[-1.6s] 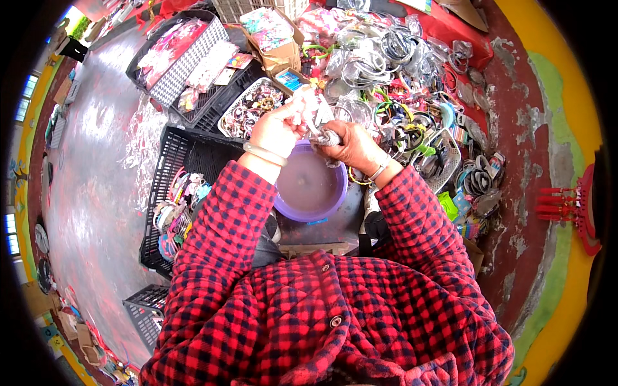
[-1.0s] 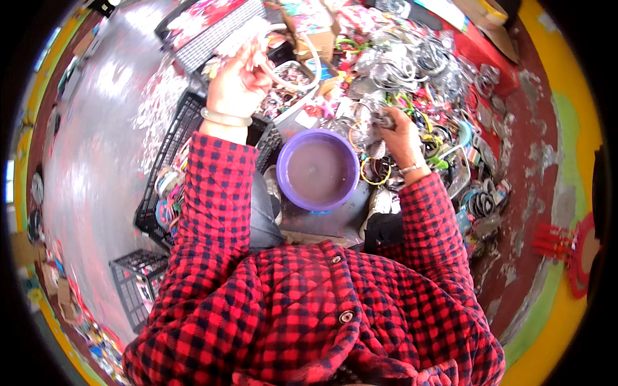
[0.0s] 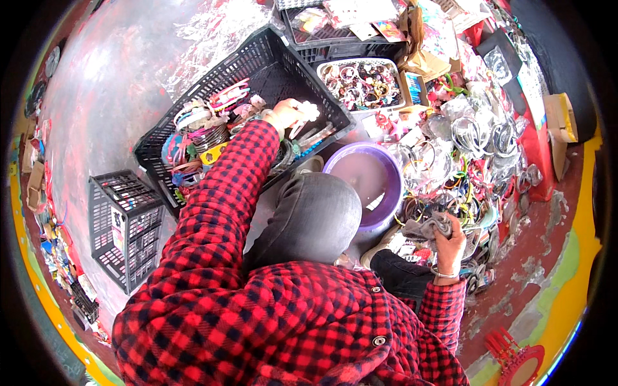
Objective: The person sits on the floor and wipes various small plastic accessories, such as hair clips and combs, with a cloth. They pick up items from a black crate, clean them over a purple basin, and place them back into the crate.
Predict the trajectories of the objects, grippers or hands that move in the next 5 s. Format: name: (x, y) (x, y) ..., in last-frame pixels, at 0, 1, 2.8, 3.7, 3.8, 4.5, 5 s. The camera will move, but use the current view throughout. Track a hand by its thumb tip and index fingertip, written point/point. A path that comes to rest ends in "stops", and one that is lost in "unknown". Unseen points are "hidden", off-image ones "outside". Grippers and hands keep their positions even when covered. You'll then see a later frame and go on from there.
grey cleaning cloth: (426, 228) (422, 227) (413, 202) (431, 198) (434, 197) (460, 224) (505, 229)
white flower headband: (303, 118) (315, 131) hidden hidden hidden hidden hidden
pink flower headband: hidden hidden hidden (462, 186) (463, 183) (460, 195) (488, 194)
left hand: (308, 115)/(307, 111) (305, 117)/(306, 123) (441, 168)/(442, 182) (442, 174)/(440, 187) (443, 174)/(440, 186) (469, 167)/(470, 169) (460, 212)/(466, 211)
right hand: (435, 229)/(443, 213) (429, 230)/(435, 214) (420, 187)/(421, 185) (447, 184)/(447, 185) (451, 184)/(451, 184) (445, 220)/(448, 216) (514, 238)/(511, 222)

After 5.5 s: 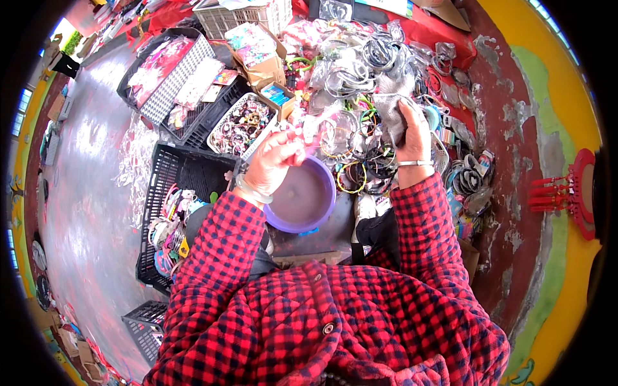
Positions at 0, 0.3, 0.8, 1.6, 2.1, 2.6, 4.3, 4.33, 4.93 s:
grey cleaning cloth: (391, 116) (377, 119) (337, 169) (344, 185) (359, 181) (380, 130) (318, 169) stops
pink flower headband: (317, 127) (321, 150) (317, 156) (320, 176) (322, 169) (278, 121) (294, 137) stops
left hand: (291, 137)/(304, 141) (299, 142)/(309, 143) (312, 164)/(320, 159) (311, 175)/(318, 172) (300, 172)/(306, 167) (256, 124)/(264, 115) (288, 128)/(296, 134) (287, 127)/(296, 133) (279, 124)/(286, 131)
right hand: (404, 102)/(400, 95) (392, 105)/(383, 97) (333, 167)/(325, 151) (335, 181)/(327, 179) (346, 175)/(340, 172) (391, 110)/(382, 102) (305, 158)/(302, 152) (306, 160)/(301, 153) (309, 165)/(305, 155)

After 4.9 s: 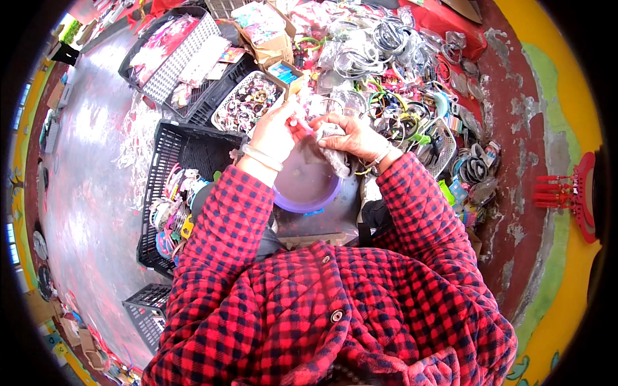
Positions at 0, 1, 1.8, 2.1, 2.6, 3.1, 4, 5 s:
grey cleaning cloth: (333, 150) (328, 145) (336, 117) (345, 115) (325, 146) (328, 145) (321, 144) (342, 118)
pink flower headband: (303, 112) (309, 112) (303, 118) (299, 109) (300, 114) (305, 111) (291, 115) (321, 106)
left hand: (291, 100)/(298, 107) (303, 108)/(314, 107) (285, 97)/(296, 101) (276, 95)/(288, 101) (286, 102)/(294, 105) (295, 103)/(306, 104) (261, 91)/(269, 96) (325, 127)/(336, 115)
right hand: (321, 142)/(316, 131) (316, 132)/(316, 122) (348, 103)/(341, 100) (353, 98)/(344, 97) (313, 140)/(315, 133) (317, 132)/(318, 126) (326, 147)/(320, 135) (341, 110)/(343, 93)

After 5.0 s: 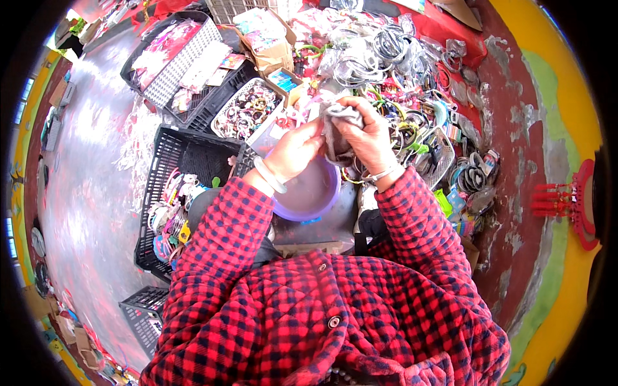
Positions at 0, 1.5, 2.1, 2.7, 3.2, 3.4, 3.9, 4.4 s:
grey cleaning cloth: (339, 128) (372, 115) (398, 128) (352, 159) (355, 177) (348, 181) (364, 169) (377, 121)
pink flower headband: (319, 116) (309, 120) (320, 134) (315, 137) (327, 156) (326, 159) (327, 154) (300, 117)
left hand: (322, 137)/(333, 125) (283, 108)/(298, 109) (264, 125)/(271, 139) (286, 122)/(295, 137) (327, 165)/(325, 164) (327, 170)/(315, 174) (319, 162)/(313, 165) (260, 99)/(271, 109)
right hand: (337, 121)/(340, 104) (384, 95)/(380, 87) (409, 95)/(400, 89) (355, 139)/(342, 133) (341, 161)/(348, 162) (334, 166)/(336, 163) (349, 154)/(344, 155) (391, 101)/(379, 93)

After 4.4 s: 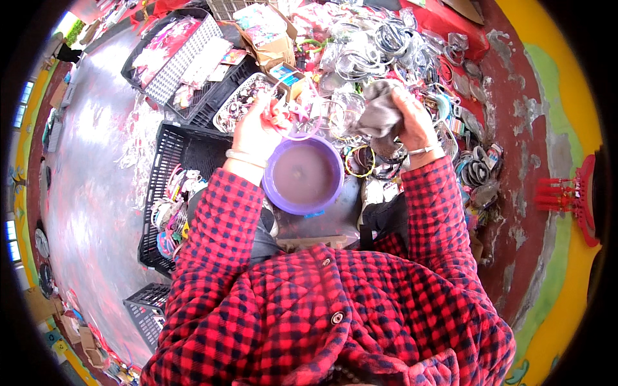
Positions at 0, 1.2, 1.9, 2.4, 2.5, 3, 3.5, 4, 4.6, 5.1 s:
grey cleaning cloth: (380, 114) (313, 139) (313, 139) (308, 143) (310, 140) (316, 135) (320, 138) (353, 122) (344, 138) (338, 143)
pink flower headband: (301, 110) (301, 106) (302, 104) (300, 104) (301, 104) (290, 108) (290, 113) (201, 94) (192, 162) (226, 160)
left hand: (261, 93)/(272, 103) (280, 96)/(293, 105) (296, 109)/(309, 115) (273, 95)/(282, 99) (272, 93)/(281, 97) (248, 88)/(238, 116) (258, 99)/(275, 107) (192, 96)/(209, 89) (191, 160)/(192, 159) (226, 162)/(225, 164)
right hand: (393, 93)/(380, 85) (312, 133)/(321, 134) (311, 135)/(321, 132) (313, 152)/(314, 142) (316, 150)/(316, 139) (327, 147)/(325, 140) (335, 147)/(327, 138) (357, 123)/(359, 120) (348, 134)/(350, 133) (343, 142)/(341, 137)

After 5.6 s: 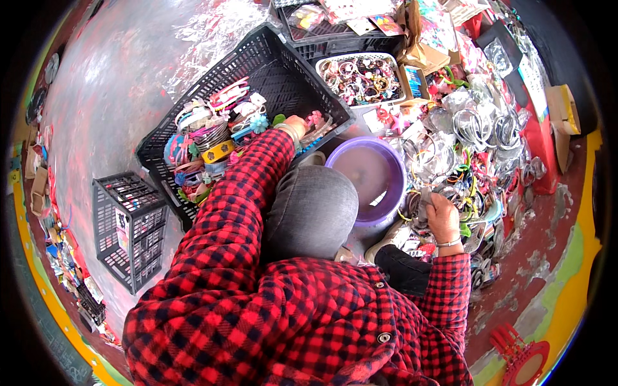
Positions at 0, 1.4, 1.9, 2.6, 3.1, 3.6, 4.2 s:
pink flower headband: (313, 122) (299, 125) (305, 103) (309, 118) (311, 125) (312, 117) (309, 114)
left hand: (307, 128)/(306, 128) (287, 115)/(286, 112) (299, 116)/(297, 115) (309, 131)/(311, 128) (304, 133)/(308, 129) (319, 119)/(319, 117) (319, 125)/(322, 118)

